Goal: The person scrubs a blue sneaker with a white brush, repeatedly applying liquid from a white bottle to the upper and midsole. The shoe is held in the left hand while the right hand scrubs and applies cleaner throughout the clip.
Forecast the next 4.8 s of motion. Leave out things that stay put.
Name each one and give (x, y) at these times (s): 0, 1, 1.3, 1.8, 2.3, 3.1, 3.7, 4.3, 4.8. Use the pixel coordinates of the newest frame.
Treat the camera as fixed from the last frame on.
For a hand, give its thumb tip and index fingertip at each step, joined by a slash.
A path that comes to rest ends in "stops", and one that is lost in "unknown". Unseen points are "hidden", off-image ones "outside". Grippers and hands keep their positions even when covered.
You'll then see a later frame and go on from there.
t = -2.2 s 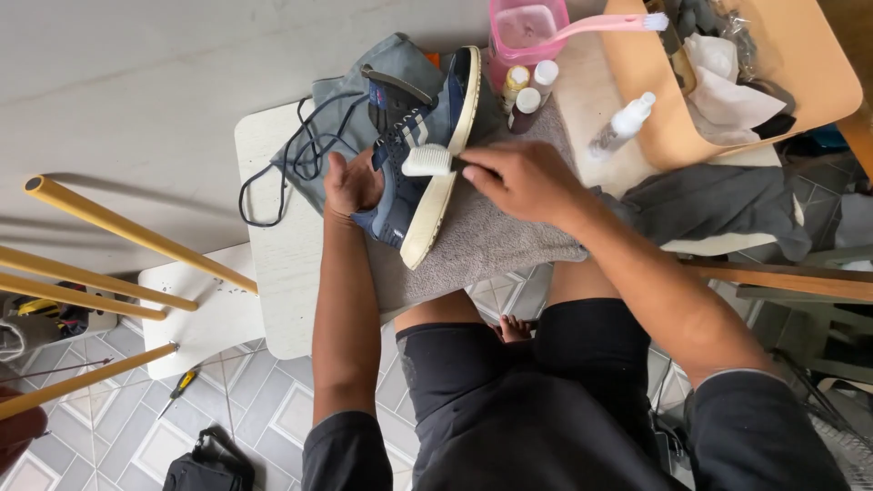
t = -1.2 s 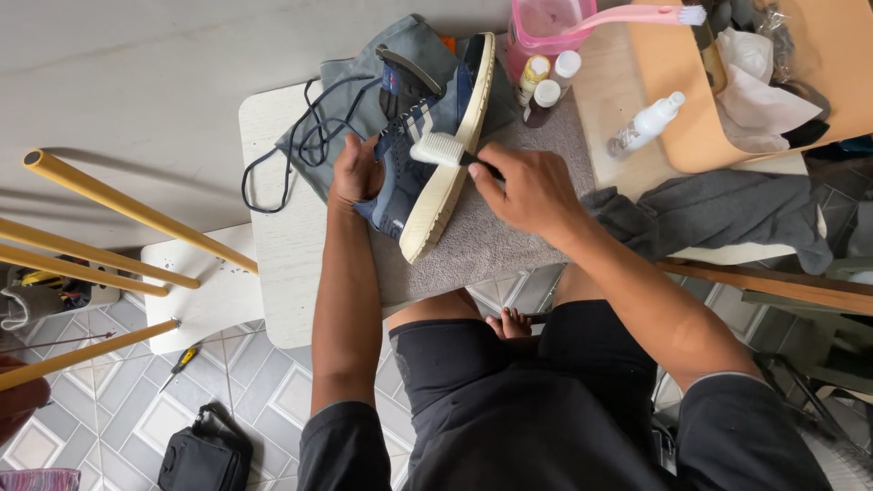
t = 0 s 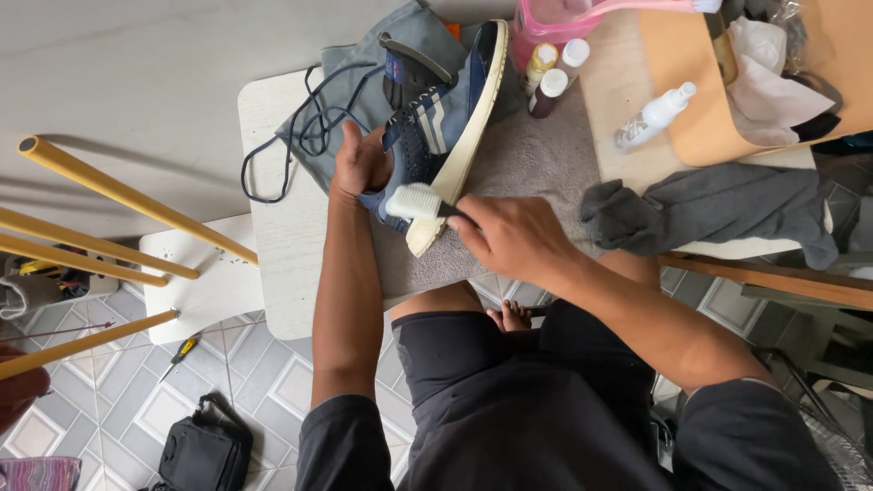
white brush with black handle: (434, 206) (550, 5) (455, 145) (461, 145) (450, 158) (551, 1) (547, 14) (469, 114) (471, 125)
left hand: (341, 120)/(428, 129) (327, 135)/(420, 156) (318, 130)/(428, 151) (312, 126)/(419, 135) (312, 126)/(415, 133) (330, 128)/(416, 139) (335, 124)/(422, 135) stops
right hand: (455, 222)/(466, 220) (575, 9)/(589, 48) (484, 153)/(484, 147) (477, 159)/(482, 157) (467, 172)/(472, 170) (590, 20)/(577, 28) (566, 7)/(588, 51) (501, 116)/(501, 110) (487, 144)/(491, 130)

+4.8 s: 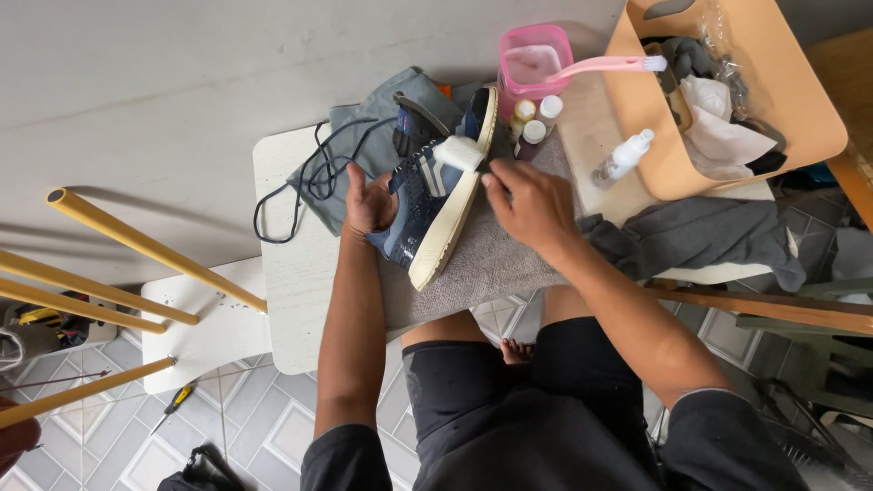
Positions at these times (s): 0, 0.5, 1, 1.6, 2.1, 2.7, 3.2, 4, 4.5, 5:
white brush with black handle: (475, 161) (535, 191) (525, 207) (525, 207) (525, 207) (525, 207) (525, 207) (525, 207) (548, 181) (527, 56)
white spray bottle: (623, 158) (623, 158) (618, 145) (478, 187) (506, 151) (488, 203) (532, 185) (626, 161) stops
left hand: (343, 165)/(424, 180) (342, 159)/(426, 171) (343, 164)/(422, 158) (333, 163)/(418, 171) (334, 166)/(417, 179) (330, 162)/(421, 167) stops
right hand: (486, 182)/(489, 169) (541, 213)/(544, 204) (604, 156)/(638, 116) (488, 192)/(450, 161) (508, 163)/(484, 117) (487, 210)/(464, 173) (521, 192)/(518, 151) (586, 190)/(655, 152) (555, 208)/(560, 205) (553, 80)/(546, 80)

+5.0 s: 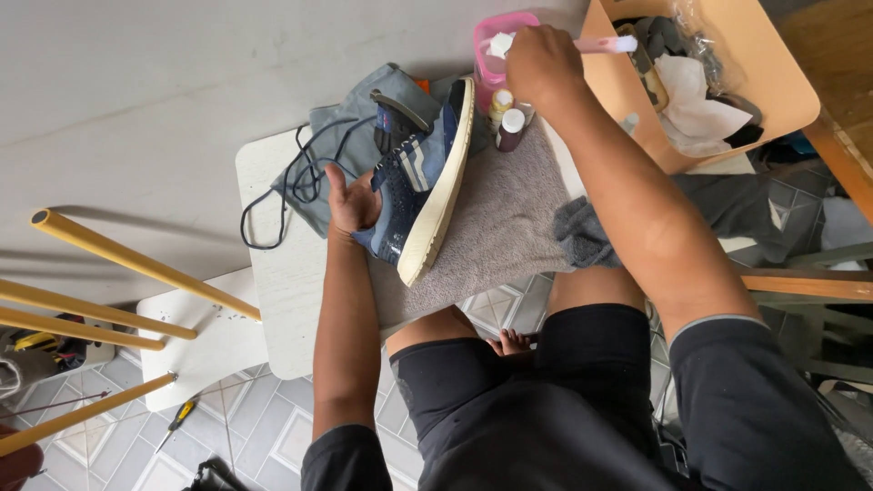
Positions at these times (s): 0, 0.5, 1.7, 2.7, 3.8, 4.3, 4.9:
blue sneaker with cream sole: (419, 181) (420, 184) (421, 184) (420, 185) (453, 206) (450, 219) (451, 192)
white brush with black handle: (506, 48) (515, 40) (451, 159) (434, 194) (464, 225) (491, 238) (536, 52)
left hand: (328, 169)/(409, 161) (330, 169)/(407, 170) (319, 169)/(411, 170) (319, 171)/(413, 174) (397, 191)/(443, 195) (394, 196)/(443, 218) (425, 189)/(404, 209)
right hand: (534, 70)/(528, 71) (528, 41)/(549, 74) (469, 173)/(485, 184) (454, 208)/(468, 221) (475, 250)/(495, 250) (490, 261)/(502, 260) (554, 84)/(548, 93)

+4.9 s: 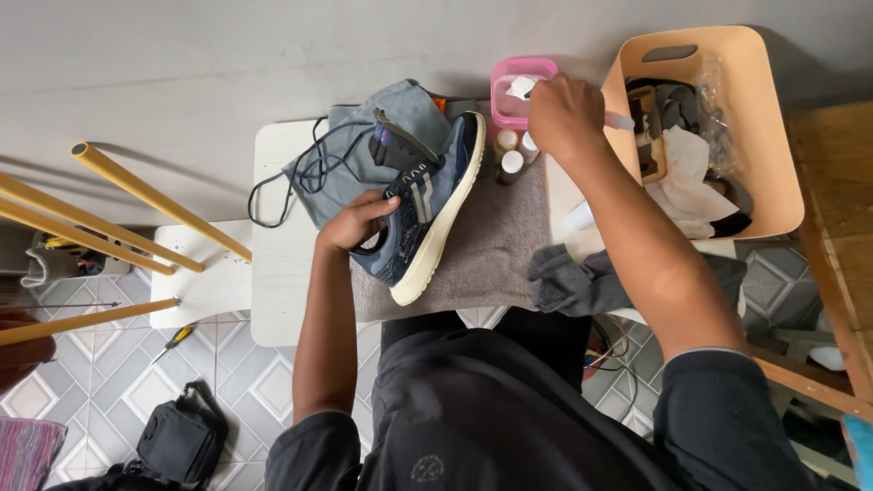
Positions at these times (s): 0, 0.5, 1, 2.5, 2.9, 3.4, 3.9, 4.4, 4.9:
white brush with black handle: (528, 91) (459, 115) (413, 200) (403, 228) (400, 236) (397, 230) (405, 233) (486, 253) (486, 253)
white spray bottle: (580, 215) (580, 215) (580, 215) (580, 215) (580, 215) (580, 215) (580, 215) (580, 215) (534, 254)
left hand: (399, 201)/(374, 216) (371, 173)/(432, 175) (347, 184)/(421, 179) (337, 176)/(417, 167) (336, 180)/(416, 172) (333, 178)/(416, 168) (328, 178)/(419, 168) (323, 170)/(417, 161) (325, 170)/(416, 162)
right hand: (558, 117)/(550, 124) (547, 142)/(537, 136) (472, 230)/(465, 206) (458, 223)/(456, 193) (448, 233)/(441, 209) (441, 230)/(433, 205) (440, 244)/(431, 215) (549, 239)/(577, 225) (520, 244)/(537, 216)

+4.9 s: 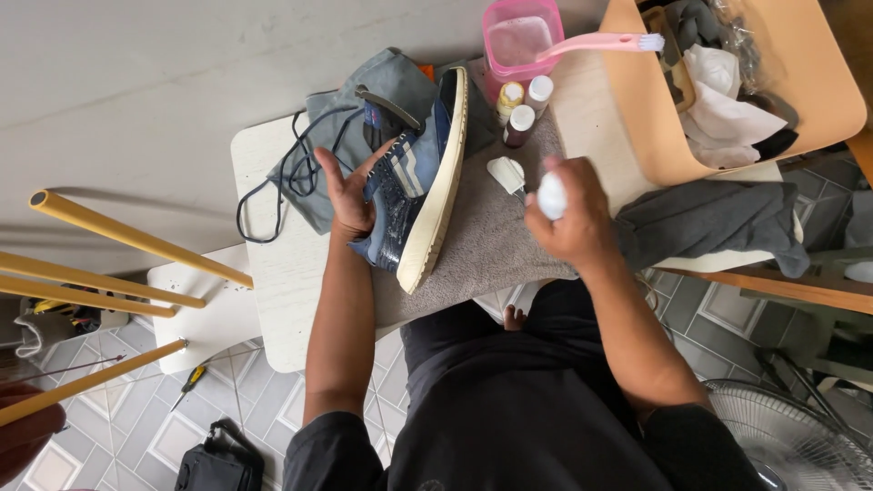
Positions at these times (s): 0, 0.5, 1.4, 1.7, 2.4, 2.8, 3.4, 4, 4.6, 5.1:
white brush with black handle: (517, 188) (517, 188) (517, 188) (517, 188) (516, 190) (535, 85) (518, 20) (416, 193) (431, 172) (429, 178)
white spray bottle: (552, 195) (471, 188) (514, 190) (638, 119) (630, 140) stops
right hand: (531, 195)/(546, 160) (480, 199)/(443, 159) (506, 198)/(500, 152) (612, 123)/(684, 77) (524, 219)/(535, 200) (556, 105)/(564, 92) (549, 15)/(563, 46) (455, 207)/(448, 187) (461, 191)/(471, 183) (459, 192)/(467, 184)

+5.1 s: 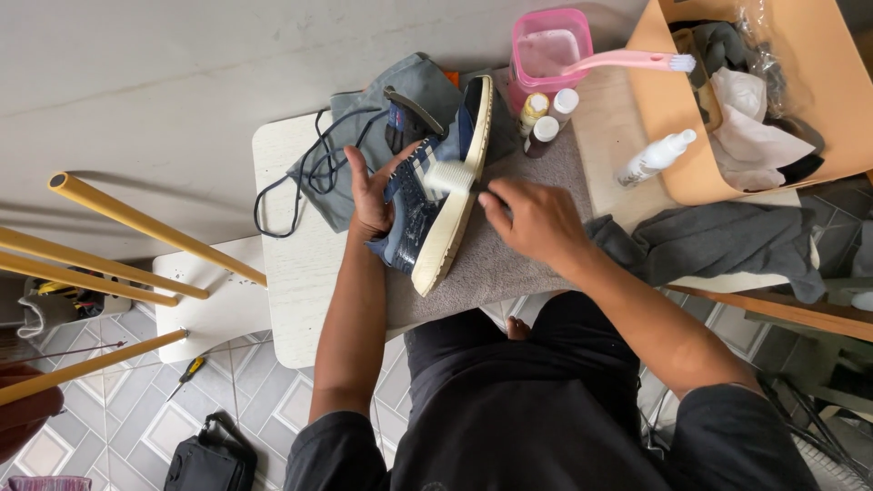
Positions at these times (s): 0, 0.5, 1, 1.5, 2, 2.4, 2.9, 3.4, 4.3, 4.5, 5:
white brush with black handle: (468, 184) (453, 188) (442, 190) (433, 195) (431, 211) (443, 199) (451, 219) (452, 235) (494, 142) (553, 146) (554, 219)
left hand: (341, 154)/(427, 137) (340, 157)/(427, 137) (335, 160)/(428, 136) (333, 168)/(433, 138) (336, 169)/(433, 138) (331, 169)/(436, 135) (328, 163)/(431, 130) (331, 160)/(435, 129) (336, 160)/(434, 131) (337, 155)/(436, 128) (338, 147)/(437, 122)
right hand: (483, 199)/(490, 192) (470, 204)/(478, 199) (456, 205)/(468, 208) (448, 212)/(461, 212) (448, 227)/(460, 229) (458, 213)/(473, 214) (468, 229)/(482, 230) (470, 243)/(481, 244) (505, 160)/(516, 162) (557, 165)/(564, 171) (580, 245)/(582, 231)

